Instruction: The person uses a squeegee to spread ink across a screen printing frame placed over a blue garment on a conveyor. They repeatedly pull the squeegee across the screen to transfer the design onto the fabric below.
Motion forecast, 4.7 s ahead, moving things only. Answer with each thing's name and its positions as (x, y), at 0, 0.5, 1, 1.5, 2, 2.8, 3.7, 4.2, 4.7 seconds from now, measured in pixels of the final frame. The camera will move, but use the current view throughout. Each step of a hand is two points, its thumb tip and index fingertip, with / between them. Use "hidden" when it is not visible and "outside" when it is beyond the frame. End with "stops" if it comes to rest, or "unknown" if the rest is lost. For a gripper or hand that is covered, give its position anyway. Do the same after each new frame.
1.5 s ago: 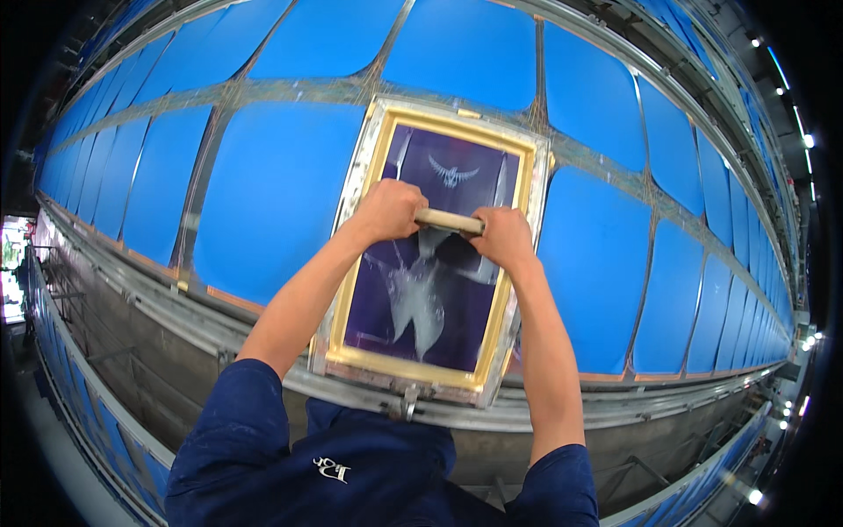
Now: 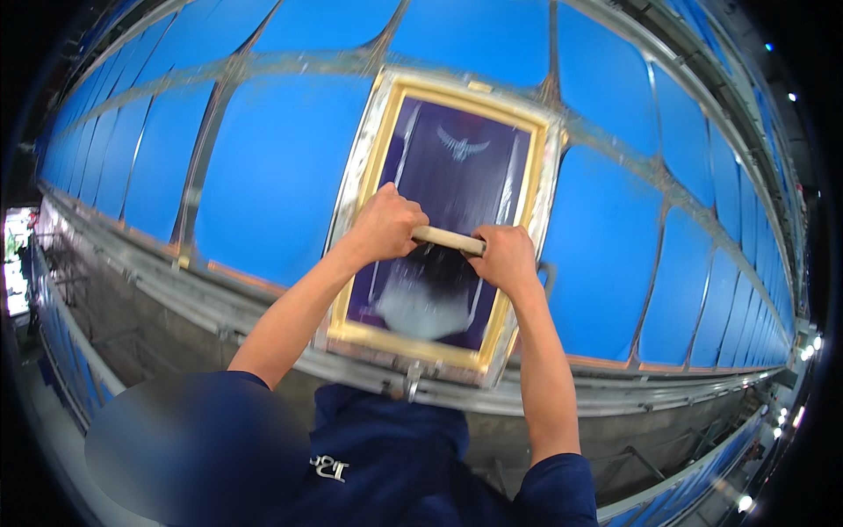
wooden-handled squeegee: (448, 241) (430, 334) (326, 301) (208, 264) (232, 262) (250, 312) (291, 116) (307, 77) (251, 282)
screen printing frame: (444, 221) (445, 236) (329, 200) (212, 176) (234, 178) (274, 192) (284, 183) stops
left hand: (409, 242)/(415, 231) (394, 329)/(402, 319) (293, 303)/(300, 289) (192, 271)/(188, 260) (212, 270)/(211, 257) (223, 312)/(229, 301) (269, 115)/(267, 101) (283, 97)/(280, 82) (230, 278)/(225, 269)
right hand: (471, 257)/(477, 243) (561, 255)/(565, 260) (479, 217)/(478, 227) (314, 150)/(334, 140) (346, 155)/(365, 154) (398, 202)/(407, 211) (350, 139)/(374, 127) (318, 99)/(337, 87) (274, 293)/(272, 278)

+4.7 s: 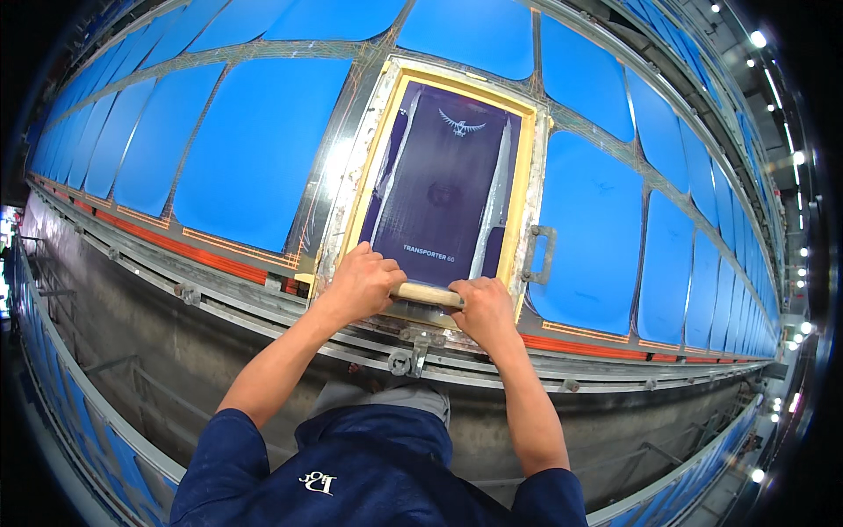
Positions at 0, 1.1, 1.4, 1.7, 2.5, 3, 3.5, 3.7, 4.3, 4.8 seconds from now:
wooden-handled squeegee: (428, 295) (460, 204) (428, 293) (434, 298) (433, 311) (422, 312) (481, 98) (478, 76) (433, 280) (472, 128)
left hand: (393, 292)/(392, 282) (429, 206)/(428, 194) (390, 294)/(400, 283) (399, 295)/(400, 293) (396, 320)/(403, 311) (380, 312)/(388, 299) (453, 96)/(451, 78) (449, 81)/(449, 62) (398, 276)/(401, 265) (432, 131)/(435, 118)
right hand: (454, 306)/(456, 290) (478, 220)/(487, 211) (469, 287)/(474, 268) (544, 226)/(547, 232) (531, 219)/(528, 224) (534, 221)/(531, 227) (550, 128)/(558, 111) (499, 100)/(506, 87) (464, 289)/(470, 275) (494, 153)/(497, 138)

